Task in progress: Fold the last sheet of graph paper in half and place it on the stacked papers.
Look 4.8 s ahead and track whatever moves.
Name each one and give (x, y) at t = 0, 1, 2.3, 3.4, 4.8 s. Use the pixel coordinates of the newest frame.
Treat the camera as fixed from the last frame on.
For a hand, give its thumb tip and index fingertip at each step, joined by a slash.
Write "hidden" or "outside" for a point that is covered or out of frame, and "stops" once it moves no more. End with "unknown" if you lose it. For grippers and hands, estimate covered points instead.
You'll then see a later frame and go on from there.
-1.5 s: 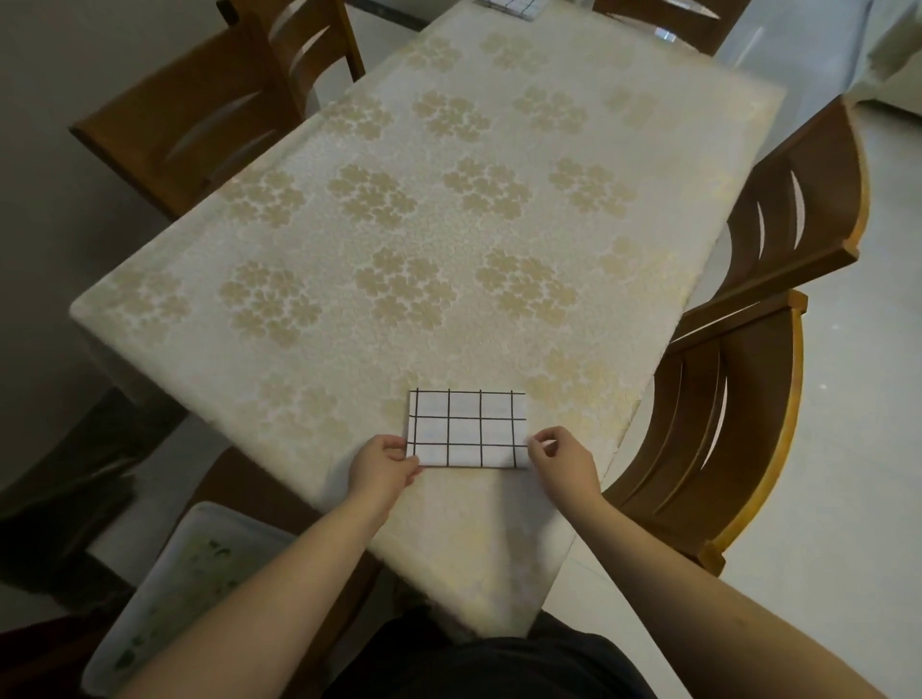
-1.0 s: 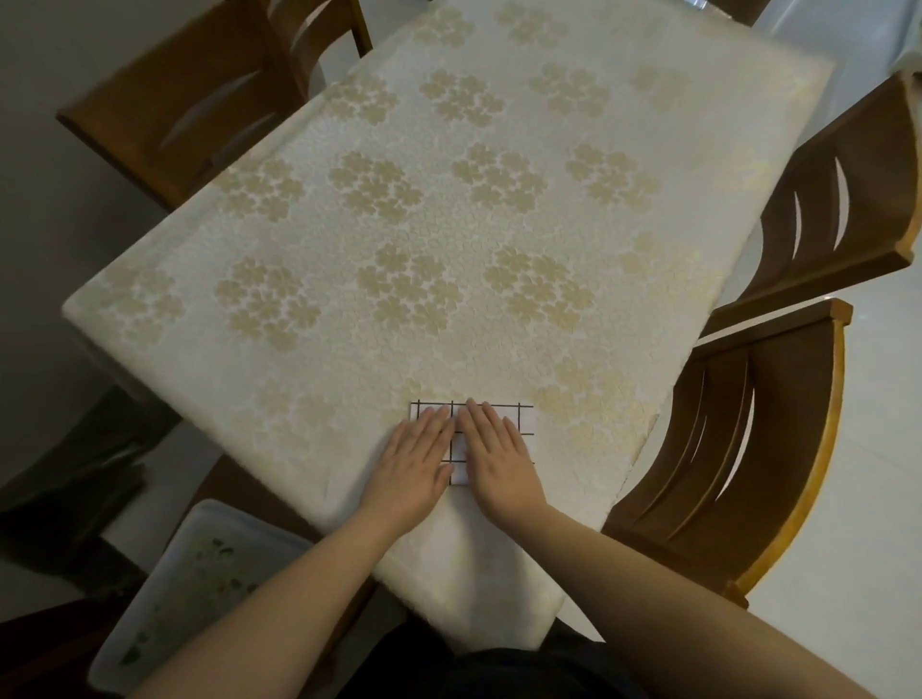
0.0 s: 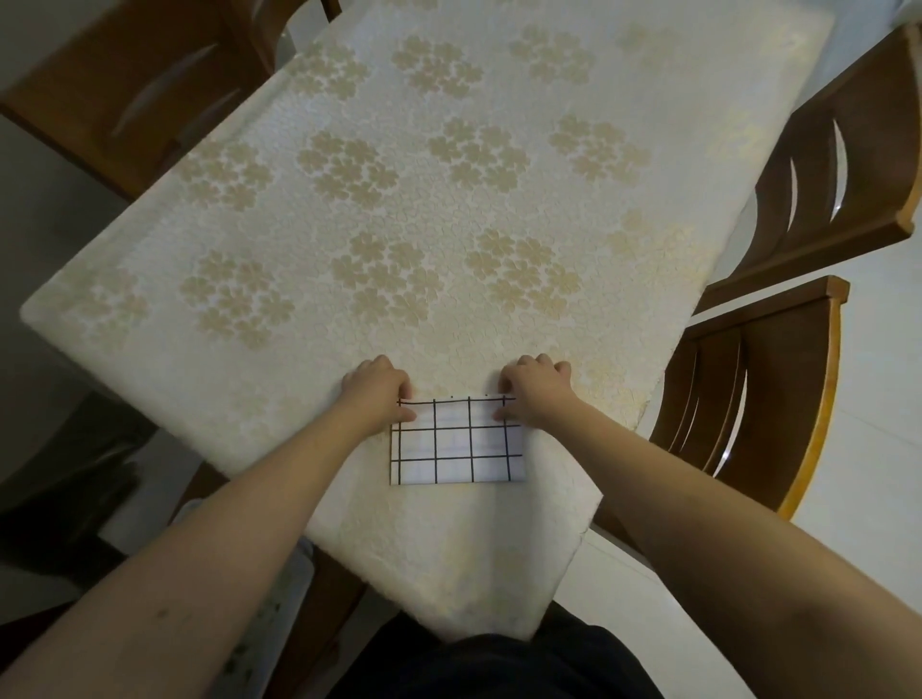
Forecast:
folded white graph paper sheet: (455, 441) (455, 445) outside outside outside
left hand: (415, 410)/(406, 394) (404, 413)/(410, 410) (605, 647)/(609, 676) outside outside
right hand: (491, 409)/(505, 386) (494, 418)/(515, 431) outside outside outside

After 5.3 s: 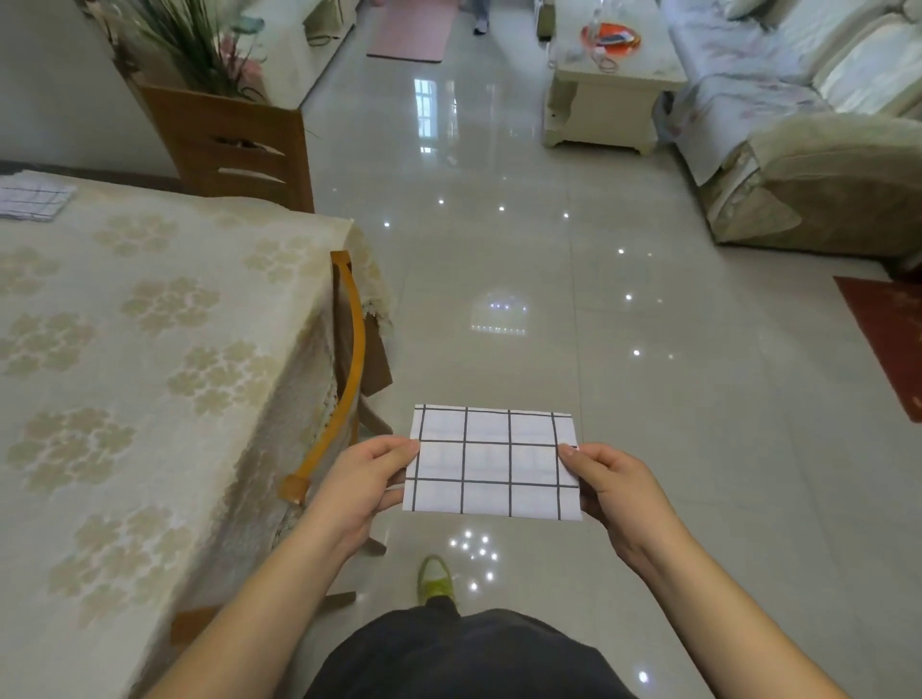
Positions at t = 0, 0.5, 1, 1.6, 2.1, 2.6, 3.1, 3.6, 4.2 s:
folded white graph paper sheet: (491, 463) (487, 328) (515, 218) (452, 153) (409, 106) (392, 60) (348, 39) (279, 16) (215, 7)
left hand: (416, 445)/(428, 449) (423, 318)/(426, 322) (463, 214)/(461, 221) (411, 147)/(410, 158) (369, 112)/(373, 113) (358, 65)/(362, 66) (318, 48)/(323, 48) (251, 23)/(255, 24) (197, 19)/(200, 24)
right hand: (562, 450)/(555, 464) (541, 316)/(536, 322) (558, 203)/(557, 212) (486, 139)/(488, 143) (441, 92)/(438, 97) (417, 45)/(416, 53) (367, 25)/(367, 30) (296, 0)/(297, 9) outside

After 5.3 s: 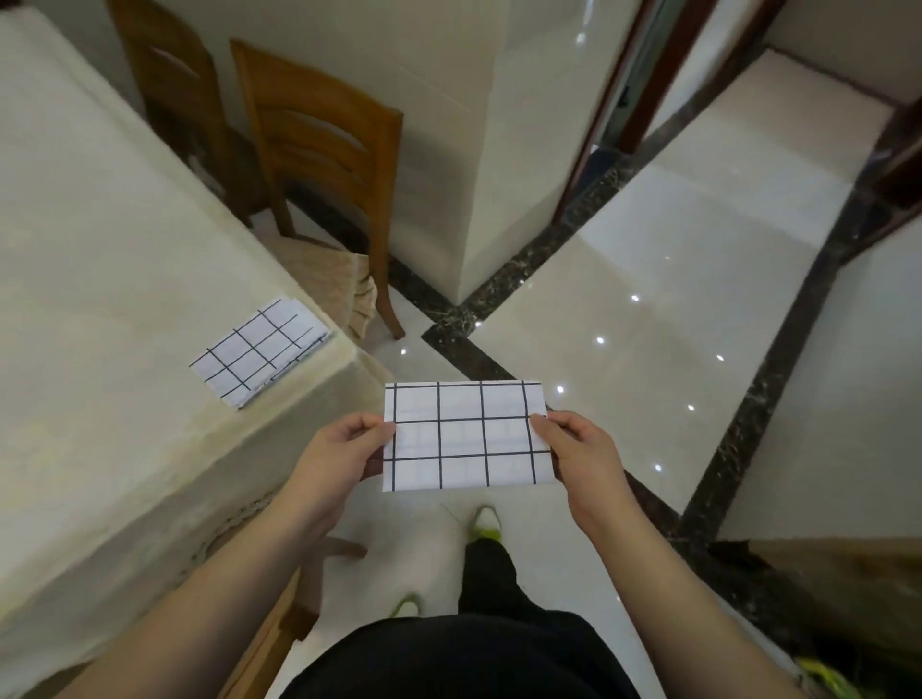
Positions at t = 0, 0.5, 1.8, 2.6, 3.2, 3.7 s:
folded white graph paper sheet: (467, 435) (397, 345) (260, 344) (260, 338) (264, 350) (264, 350)
left hand: (392, 428)/(398, 434) (328, 369)/(338, 375) (203, 372)/(201, 379) (221, 355)/(203, 348) (269, 362)/(236, 349) (266, 356)/(212, 349)
right hand: (534, 422)/(530, 419) (446, 308)/(441, 312) (294, 308)/(297, 310) (283, 290)/(289, 294) (272, 349)/(267, 330) (264, 344)/(247, 312)

